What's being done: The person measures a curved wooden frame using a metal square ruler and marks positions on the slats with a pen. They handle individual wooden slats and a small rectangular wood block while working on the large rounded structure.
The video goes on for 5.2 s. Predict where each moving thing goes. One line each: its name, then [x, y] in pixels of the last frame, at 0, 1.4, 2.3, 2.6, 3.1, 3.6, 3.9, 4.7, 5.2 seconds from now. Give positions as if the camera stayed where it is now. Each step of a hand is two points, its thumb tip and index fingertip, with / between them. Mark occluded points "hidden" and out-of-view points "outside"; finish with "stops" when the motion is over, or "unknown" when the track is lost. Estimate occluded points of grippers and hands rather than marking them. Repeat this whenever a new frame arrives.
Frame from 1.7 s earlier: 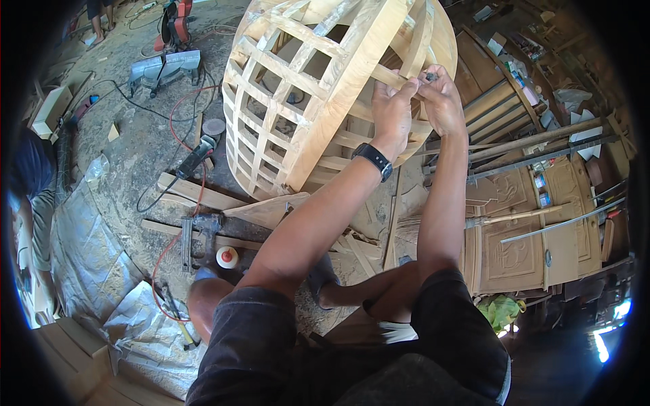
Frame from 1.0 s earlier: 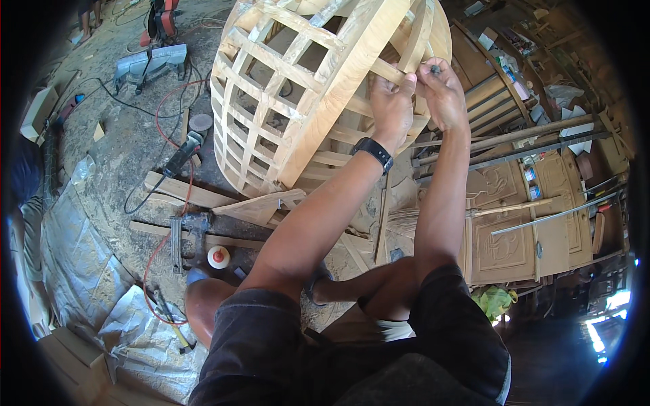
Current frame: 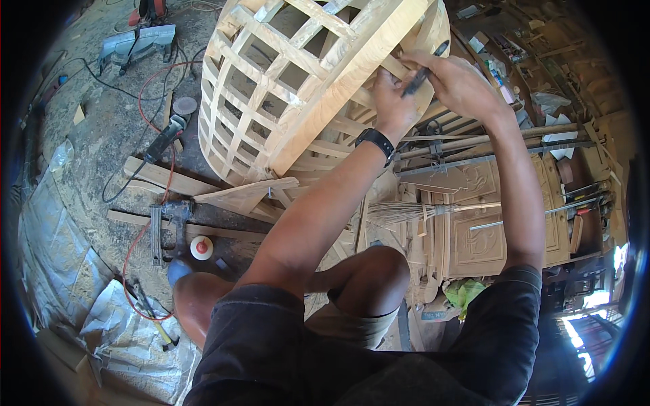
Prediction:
black pen: [426, 69] [431, 33] [428, 30] [427, 28] [425, 28] [425, 27] [425, 27] [451, 64] [424, 72]
right hand: [435, 75]/[410, 55] [415, 48]/[423, 52] [413, 47]/[414, 46] [414, 47]/[413, 45] [413, 45]/[414, 45] [411, 45]/[415, 46] [411, 43]/[415, 47] [429, 45]/[440, 49] [404, 51]/[418, 60]

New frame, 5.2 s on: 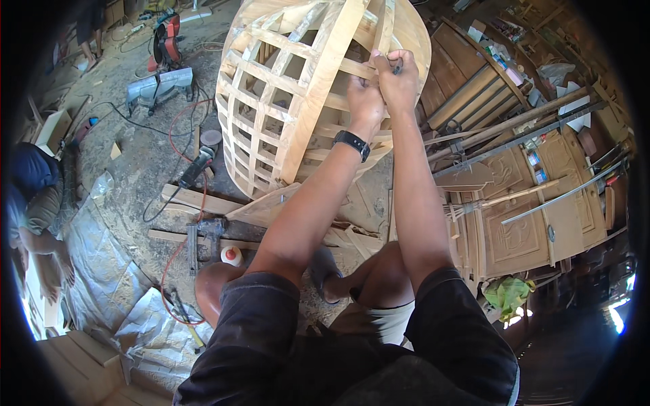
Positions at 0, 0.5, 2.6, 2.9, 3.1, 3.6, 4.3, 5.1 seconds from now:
black pen: [396, 69] [436, 65] hidden [297, 198] [306, 193] [344, 175] [346, 171] [352, 180]
short wooden slat: [385, 29] [405, 30] [179, 201] [210, 203] [231, 185] [149, 177] [125, 197] [106, 211]
left hand: [382, 71]/[377, 63] [396, 109]/[393, 97] [171, 126]/[178, 123] [238, 169]/[243, 158] [266, 184]/[265, 175] [159, 138]/[176, 144] [94, 180]/[125, 165] [103, 192]/[105, 194]
right hand: [373, 54]/[389, 59] [408, 48]/[416, 53] [343, 103]/[343, 94] [273, 184]/[262, 181] [274, 189]/[270, 181] [308, 168]/[311, 167] [319, 160]/[320, 162] [338, 167]/[352, 164]

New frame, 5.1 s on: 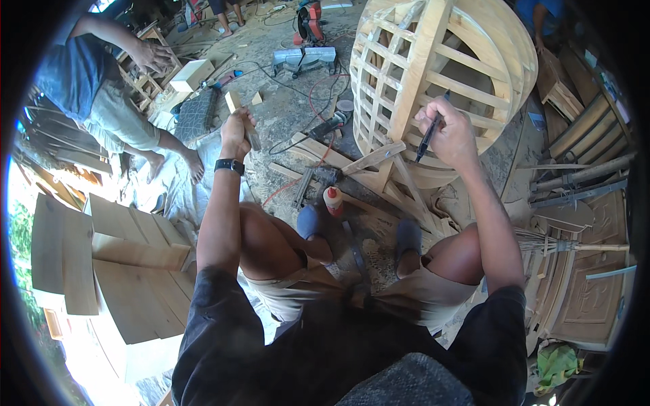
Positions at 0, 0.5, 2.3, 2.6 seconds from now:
black pen: [432, 129] [448, 138] [341, 113] [376, 45]
short wooden slat: [243, 120] [216, 134] [205, 184] [120, 200]
left hand: [245, 107]/[246, 109] [213, 117]/[220, 119] [205, 171]/[209, 182] [127, 196]/[129, 208]
right hand: [421, 116]/[433, 116] [433, 128]/[447, 124] [353, 108]/[355, 102] [392, 42]/[392, 36]

